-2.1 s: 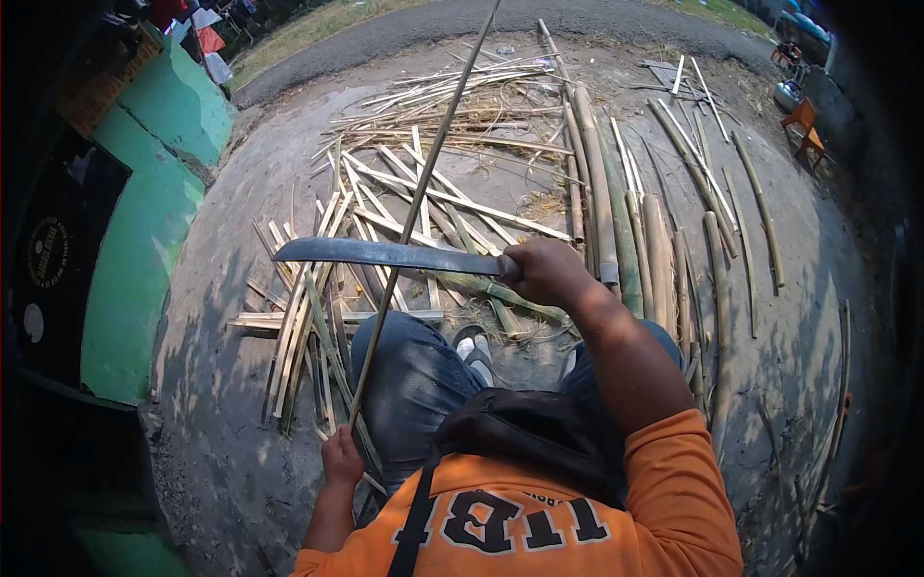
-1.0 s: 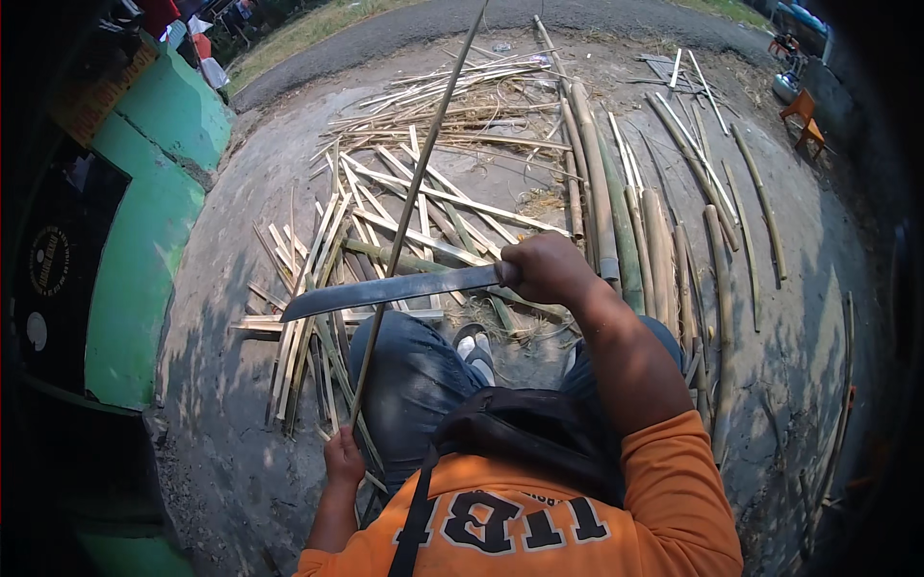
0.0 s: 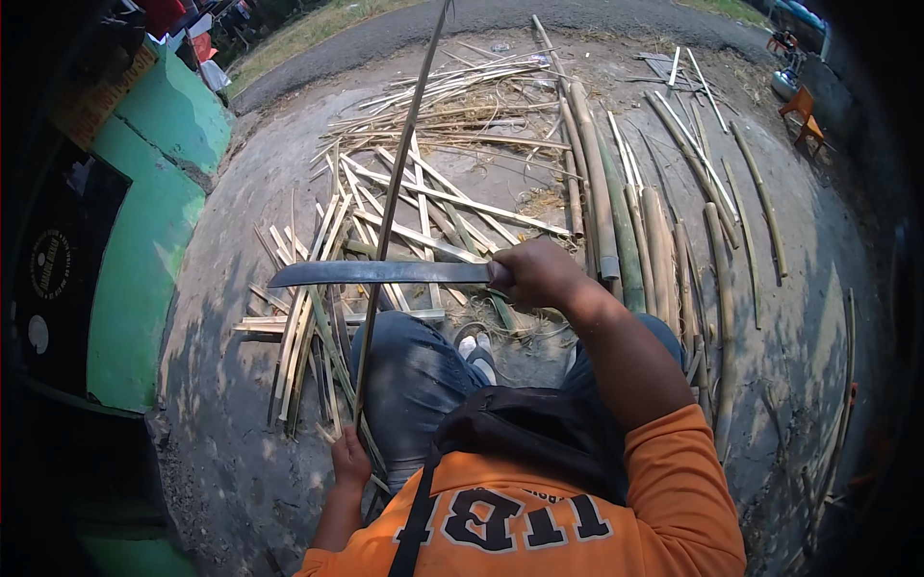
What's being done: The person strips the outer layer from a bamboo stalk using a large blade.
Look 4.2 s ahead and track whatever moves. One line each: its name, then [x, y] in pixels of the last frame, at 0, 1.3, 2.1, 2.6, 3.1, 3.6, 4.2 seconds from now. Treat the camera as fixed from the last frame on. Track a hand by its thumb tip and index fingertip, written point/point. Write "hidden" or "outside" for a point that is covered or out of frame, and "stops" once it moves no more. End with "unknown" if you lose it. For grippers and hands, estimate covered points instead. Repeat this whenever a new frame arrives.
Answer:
machete with long steel blade: [397, 271] [396, 296] [420, 226] [409, 251] [402, 287] [397, 322] [390, 293]
long thin bamboo strip: [390, 209] [410, 217] [421, 238] stops
right hand: [496, 276]/[504, 274] [499, 275]/[507, 272] [524, 250]/[529, 246] [519, 254]/[523, 257] [512, 267]/[520, 267] [505, 284]/[509, 280] [506, 280]/[509, 275]

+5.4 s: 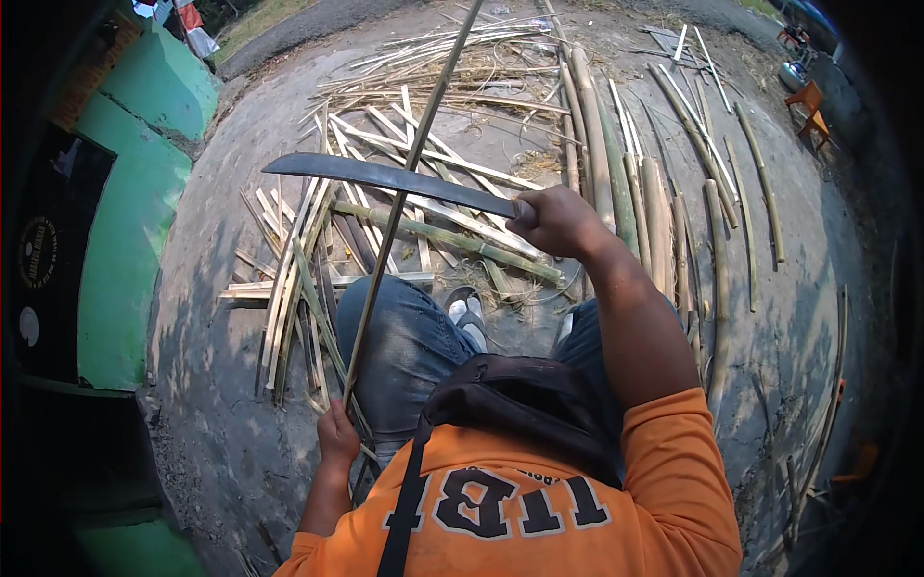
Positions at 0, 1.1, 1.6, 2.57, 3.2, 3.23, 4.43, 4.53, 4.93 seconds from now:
machete with long steel blade: [404, 180] [382, 262] [392, 208] [381, 258] [381, 230] [383, 229] [398, 170] [384, 199] [397, 198]
long thin bamboo strip: [401, 195] [396, 196] [401, 191] [398, 195] [386, 194] [387, 194] [386, 192] [384, 183] [392, 184]
right hand: [513, 220]/[525, 217] [501, 247]/[507, 242] [510, 227]/[514, 224] [495, 239]/[503, 235] [503, 225]/[508, 223] [505, 222]/[510, 220] [503, 223]/[513, 219] [500, 231]/[509, 225] [511, 218]/[516, 217]

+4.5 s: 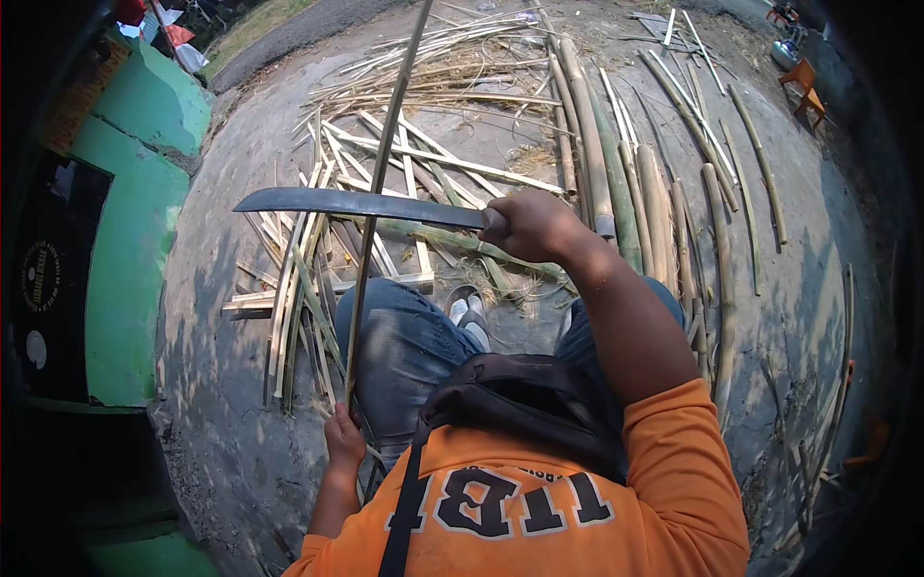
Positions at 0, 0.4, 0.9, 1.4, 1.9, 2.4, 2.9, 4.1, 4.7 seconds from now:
machete with long steel blade: [375, 205] [388, 203] [386, 237] [376, 193] [377, 197] [411, 144] [391, 194] [379, 251] [376, 251]
long thin bamboo strip: [377, 188] [386, 188] [386, 196] [370, 208] [372, 210] [384, 195] [384, 208] [383, 199] [376, 194]
right hand: [493, 229]/[502, 223] [503, 216]/[509, 215] [507, 225]/[511, 221] [488, 228]/[501, 221] [493, 229]/[503, 221] [515, 199]/[521, 198] [502, 213]/[508, 214] [500, 232]/[504, 229] [491, 239]/[501, 236]

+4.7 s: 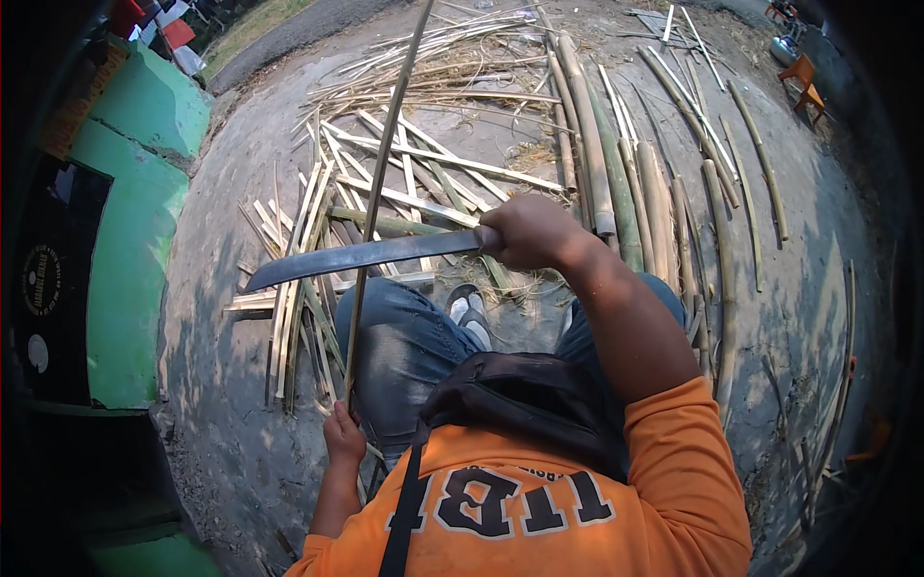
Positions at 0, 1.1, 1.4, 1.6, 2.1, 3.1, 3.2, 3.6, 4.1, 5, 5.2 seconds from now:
machete with long steel blade: [375, 251] [399, 187] [381, 217] [397, 216] [381, 219] [426, 124] [428, 127] [383, 240] [382, 209] [384, 288] [394, 216]
long thin bamboo strip: [375, 193] [381, 202] [380, 196] [388, 194] [389, 195] [399, 195] [401, 195] [412, 172] [419, 147] [448, 149] [450, 143]
right hand: [490, 237]/[501, 235] [517, 208]/[520, 204] [501, 225]/[508, 221] [514, 215]/[524, 213] [493, 230]/[506, 225] [517, 189]/[525, 190] [517, 194]/[523, 194] [501, 227]/[502, 225] [497, 227]/[504, 224] [500, 244]/[512, 243] [510, 216]/[519, 217]

